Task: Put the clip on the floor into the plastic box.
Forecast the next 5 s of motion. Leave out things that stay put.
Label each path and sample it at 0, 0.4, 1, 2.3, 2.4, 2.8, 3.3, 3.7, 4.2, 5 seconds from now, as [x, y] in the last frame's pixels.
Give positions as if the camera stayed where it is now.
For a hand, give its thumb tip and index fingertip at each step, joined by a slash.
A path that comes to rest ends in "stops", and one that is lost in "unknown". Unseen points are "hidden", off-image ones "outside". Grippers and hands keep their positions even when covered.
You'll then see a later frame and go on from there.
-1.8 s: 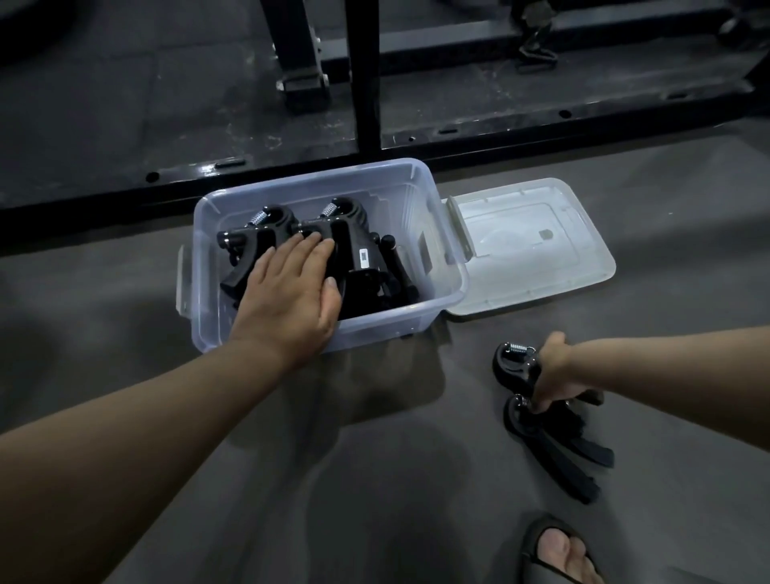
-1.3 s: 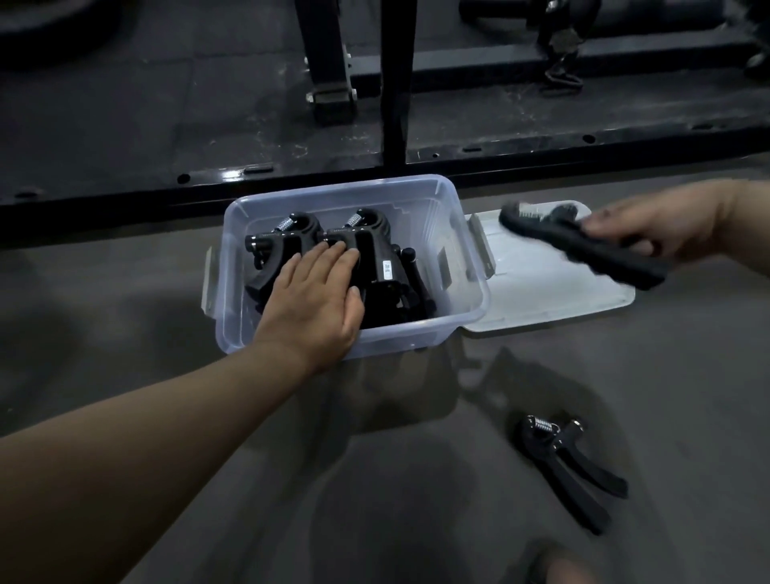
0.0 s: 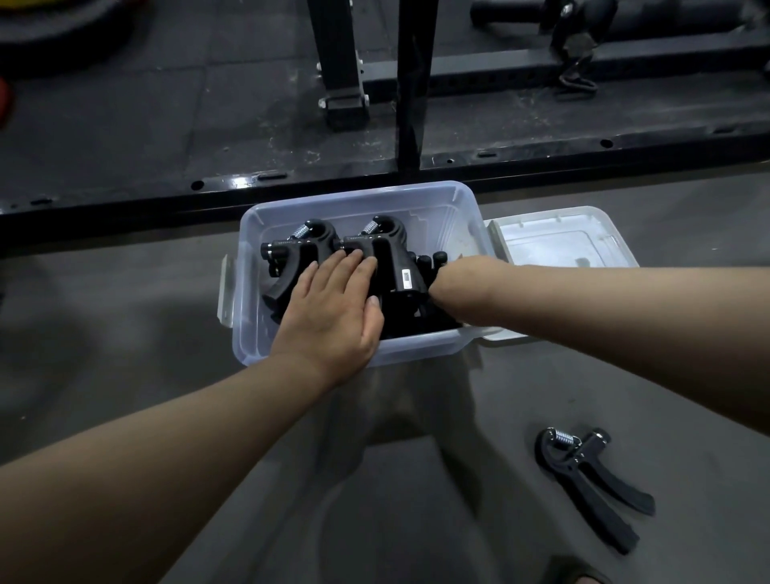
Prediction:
left hand: [374, 297]/[367, 258] [373, 296]/[367, 256] [372, 297]/[366, 256] [372, 295]/[366, 256] [372, 295]/[366, 256] [374, 295]/[367, 255] [374, 295]/[365, 255] [373, 295]/[364, 256] [373, 296]/[364, 257] [352, 284]/[345, 255]
right hand: [456, 295]/[453, 292] [462, 297]/[466, 302] [456, 303]/[456, 294] [456, 318]/[444, 267] [455, 319]/[446, 269] [467, 325]/[433, 272] [443, 297]/[440, 287] [437, 292]/[439, 286] [454, 314]/[453, 305] [455, 298]/[449, 267]

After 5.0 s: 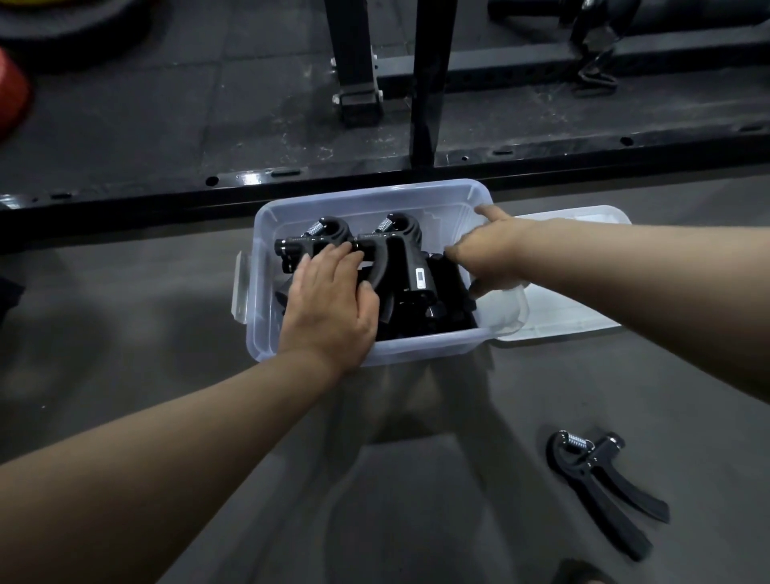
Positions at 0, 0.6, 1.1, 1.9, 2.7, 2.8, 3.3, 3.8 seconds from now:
black hand grip strengthener: [604, 484] [604, 484] [603, 483] [554, 470] [449, 260] [446, 266] stops
left hand: [365, 282]/[358, 253] [368, 284]/[359, 255] [359, 280]/[353, 253] [374, 282]/[373, 274] [372, 283]/[371, 276] [371, 283]/[371, 277] [374, 284]/[373, 278] [313, 282]/[305, 244]
right hand: [468, 297]/[462, 266] [578, 361]/[571, 342] [587, 513]/[625, 452] [557, 486]/[543, 458] [449, 278]/[441, 280] [447, 279]/[438, 283] [444, 269]/[447, 264] [480, 273]/[472, 246]

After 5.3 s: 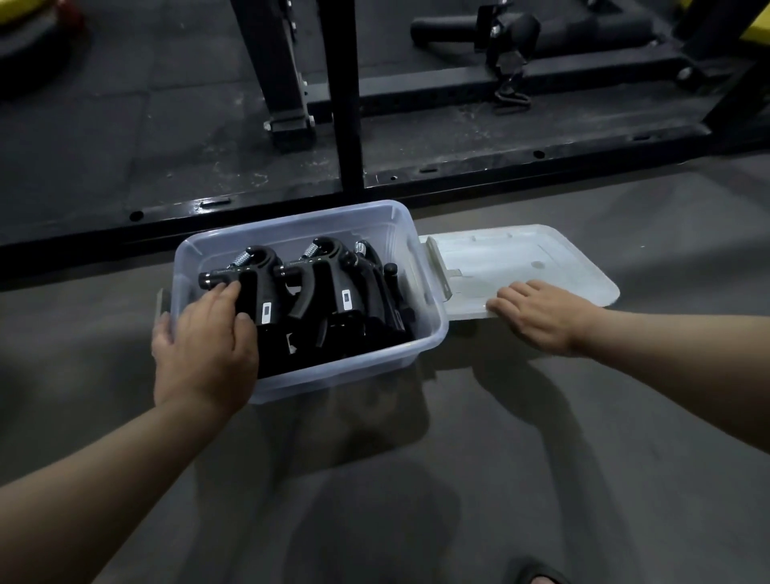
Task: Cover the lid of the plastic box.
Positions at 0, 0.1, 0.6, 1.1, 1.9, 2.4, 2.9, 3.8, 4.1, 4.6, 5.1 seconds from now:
white plastic box lid: [517, 272] [526, 278] [532, 249] [466, 180] [313, 70] [290, 252] [302, 269] [300, 293] stops
left hand: [240, 314]/[238, 286] [241, 316]/[239, 286] [240, 317]/[238, 288] [239, 315]/[234, 282] [199, 279]/[240, 287] [176, 286]/[190, 267] [182, 283]/[191, 287] [192, 307]/[173, 301] [194, 305]/[157, 330] [191, 307]/[160, 324] [187, 310]/[157, 318]
right hand: [514, 318]/[504, 312] [513, 312]/[506, 307] [521, 248]/[553, 244] [447, 174]/[458, 152] [399, 15]/[422, 33] [434, 212]/[412, 221] [434, 257]/[446, 279] [428, 296]/[455, 303] [412, 282]/[446, 295] [411, 281]/[424, 263] [412, 281]/[425, 264]

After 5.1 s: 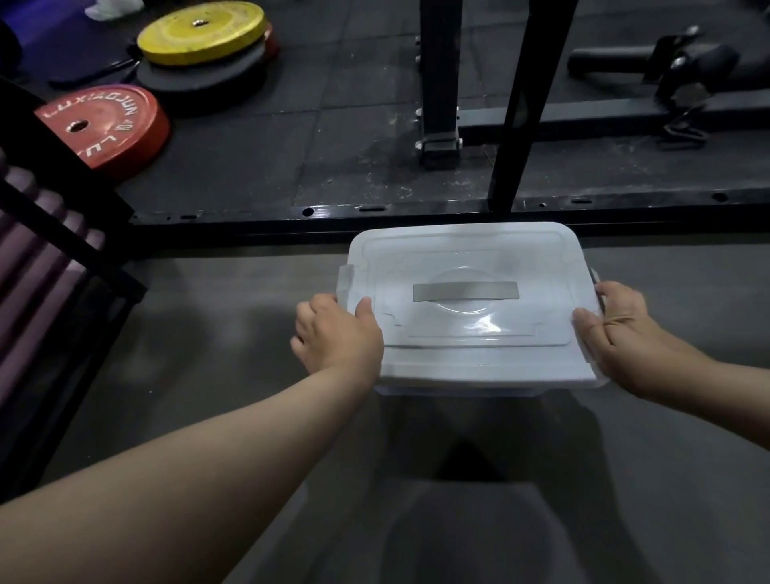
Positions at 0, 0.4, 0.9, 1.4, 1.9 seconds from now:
left hand: [360, 297]/[332, 299] [360, 296]/[341, 289] [462, 311]/[460, 264] [467, 313]/[470, 268] [465, 313]/[467, 267]
right hand: [576, 310]/[585, 295] [575, 308]/[586, 292] [578, 304]/[588, 301] [573, 285]/[586, 290] [567, 285]/[590, 277]

